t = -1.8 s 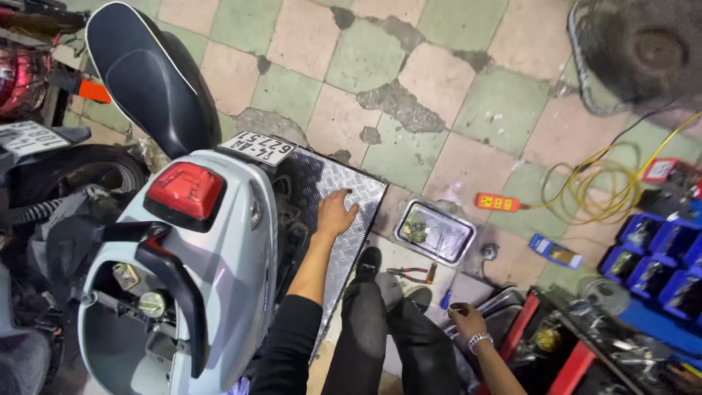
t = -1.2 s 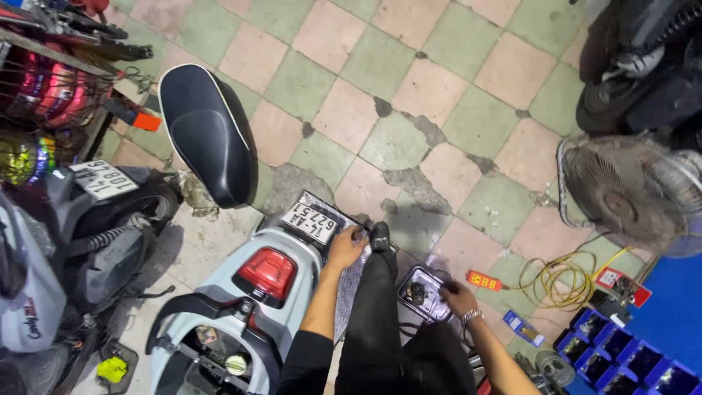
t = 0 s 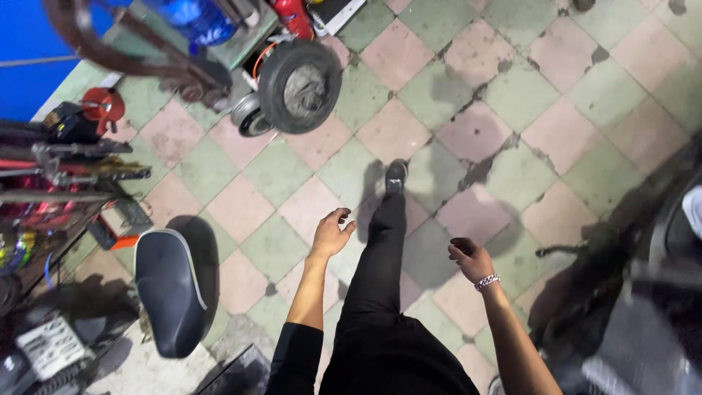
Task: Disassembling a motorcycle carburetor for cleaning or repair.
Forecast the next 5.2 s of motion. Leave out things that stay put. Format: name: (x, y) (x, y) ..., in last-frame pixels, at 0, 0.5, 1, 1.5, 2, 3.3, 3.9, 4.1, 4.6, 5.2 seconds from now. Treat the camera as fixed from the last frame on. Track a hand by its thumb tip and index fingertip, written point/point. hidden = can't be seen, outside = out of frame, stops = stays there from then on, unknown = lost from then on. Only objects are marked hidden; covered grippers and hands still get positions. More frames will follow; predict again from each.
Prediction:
orange patterned rag: hidden hidden hidden hidden outside (401, 393) outside outside outside outside
left hand: (354, 224)/(349, 213) outside outside outside outside outside outside outside outside outside
right hand: (449, 249)/(452, 242) outside outside outside outside (394, 380)/(390, 387) outside outside outside outside

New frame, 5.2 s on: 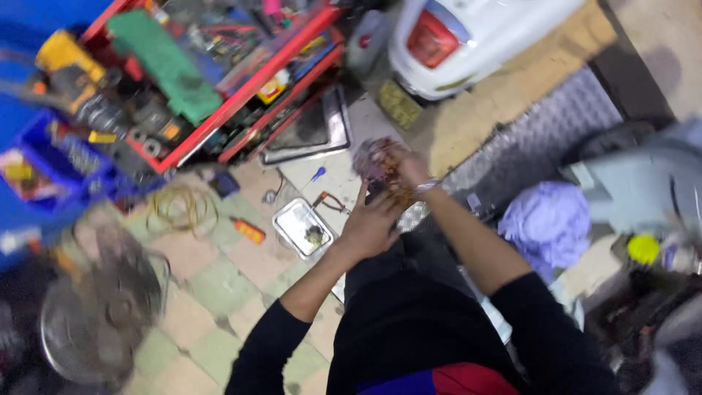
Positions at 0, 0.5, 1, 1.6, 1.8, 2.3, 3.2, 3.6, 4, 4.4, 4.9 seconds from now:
orange patterned rag: (384, 170) (329, 200) (353, 230) (359, 240) (341, 247) (350, 260) stops
left hand: (392, 219)/(396, 199) (313, 204)/(309, 191) (357, 242)/(357, 231) (349, 256)/(347, 257) (338, 262)/(340, 264) (319, 225)/(304, 241) (312, 241)/(310, 244) (311, 249)/(309, 241) stops
right hand: (386, 153)/(379, 158) (369, 215)/(360, 197) (357, 226)/(346, 223) (371, 249)/(359, 249) (338, 213)/(335, 211) (322, 196)/(316, 189) (319, 194)/(313, 193) (319, 193)/(313, 193) (324, 195)/(320, 194) stops

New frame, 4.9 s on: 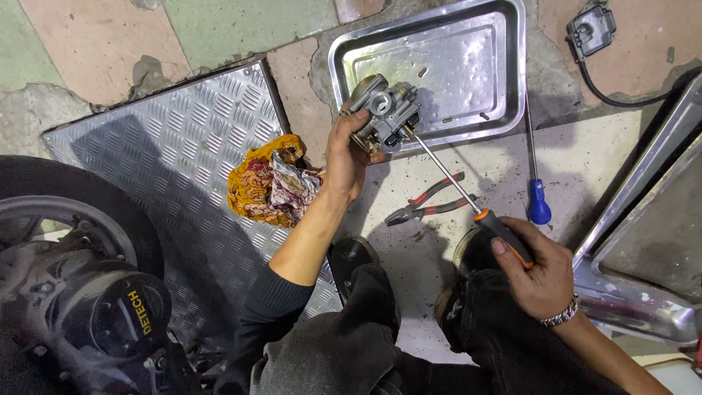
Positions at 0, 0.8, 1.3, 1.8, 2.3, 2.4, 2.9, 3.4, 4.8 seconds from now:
left hand: (366, 114)/(359, 99) (368, 117)/(354, 94) (362, 131)/(359, 88) stops
right hand: (496, 246)/(500, 223) (496, 246)/(502, 223) (487, 259)/(489, 225) stops

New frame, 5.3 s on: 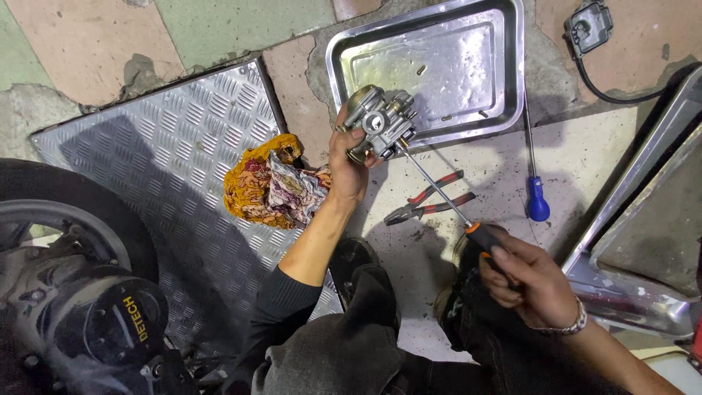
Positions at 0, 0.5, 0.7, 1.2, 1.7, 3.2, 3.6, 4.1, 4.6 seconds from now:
metal carburetor body: (380, 123) (374, 116) (371, 113) (369, 113) (366, 113) (367, 114) (361, 115) (400, 120) (405, 123)
orange and black screwdriver: (464, 219) (482, 195) (483, 183) (487, 167) (485, 163) (483, 165) (509, 173) (432, 177) (433, 167)
left hand: (362, 135)/(359, 92) (356, 129)/(351, 91) (355, 126)/(342, 93) (354, 127)/(345, 88) (351, 126)/(343, 90) (352, 127)/(343, 89) (345, 127)/(342, 94) (385, 129)/(361, 99) (390, 131)/(365, 95)
right hand: (496, 257)/(478, 229) (535, 215)/(539, 194) (525, 216)/(544, 184) (568, 173)/(549, 162) (554, 179)/(542, 148) (540, 202)/(534, 158) (541, 209)/(523, 194) (435, 149)/(438, 141) (439, 152)/(437, 150)

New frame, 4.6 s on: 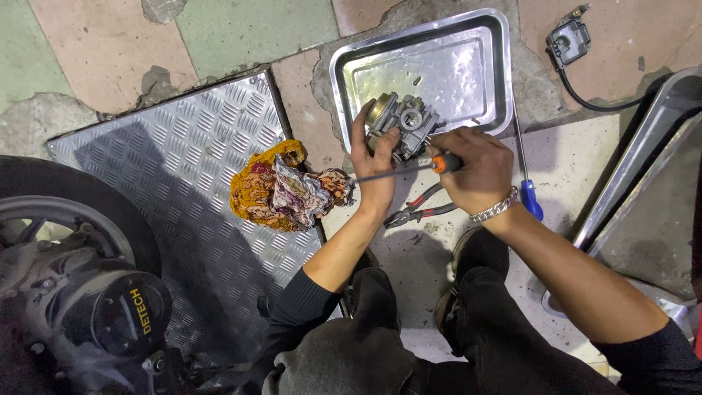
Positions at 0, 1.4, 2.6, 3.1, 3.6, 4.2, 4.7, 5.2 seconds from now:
metal carburetor body: (404, 124) (381, 110) (393, 106) (392, 107) (388, 109) (389, 108) (383, 105) (378, 103)
orange and black screwdriver: (430, 166) (453, 203) (464, 199) (463, 200) (463, 199) (479, 182) (474, 179) (473, 176)
short brass jet: (429, 143) (429, 79) stops
left hand: (389, 130)/(366, 100) (353, 111)/(366, 118) (383, 106)/(374, 79) (384, 111)/(372, 78) (377, 115)/(361, 83) (381, 108)/(365, 77) (375, 107)/(356, 77) (370, 107)/(354, 78)
right hand: (435, 152)/(433, 150) (467, 233)/(467, 213) (486, 226)/(482, 211) (485, 227)/(482, 213) (500, 221)/(486, 212) (517, 208)/(532, 179) (536, 194)/(522, 175) (519, 198)/(511, 172)

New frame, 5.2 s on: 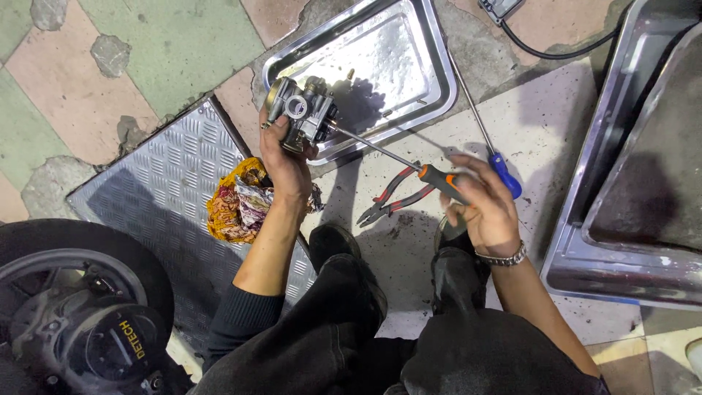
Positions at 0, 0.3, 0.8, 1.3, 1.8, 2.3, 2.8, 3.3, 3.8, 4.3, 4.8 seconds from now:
metal carburetor body: (299, 112) (299, 112) (313, 112) (319, 114) (316, 114) (315, 117) (307, 118) (297, 124) (304, 124) (303, 126) (310, 132)
orange and black screwdriver: (414, 167) (408, 171) (367, 145) (364, 138) (361, 132) (362, 125) (367, 131) (396, 157) (396, 189) (387, 191) (381, 162)
long thin brass jet: hidden hidden (346, 126) (350, 128) (347, 130) (345, 131) (362, 109) (377, 88) stops
left hand: (285, 120)/(273, 92) (281, 120)/(272, 93) (295, 120)/(281, 100) (308, 118)/(285, 96) (300, 121)/(281, 97) (300, 122)/(285, 107) (287, 117)/(283, 110) (264, 122)/(293, 123) (270, 116)/(306, 122) (269, 123)/(303, 127) (278, 126)/(313, 133)
right hand: (462, 183)/(456, 155) (440, 211)/(435, 176) (352, 136)/(354, 131) (358, 138)/(357, 132) (355, 134)/(357, 137) (354, 140)/(358, 130) (362, 140)/(367, 136) (393, 168)/(398, 143) (407, 221)/(408, 186) (414, 195)/(399, 176) (403, 198)/(391, 190)

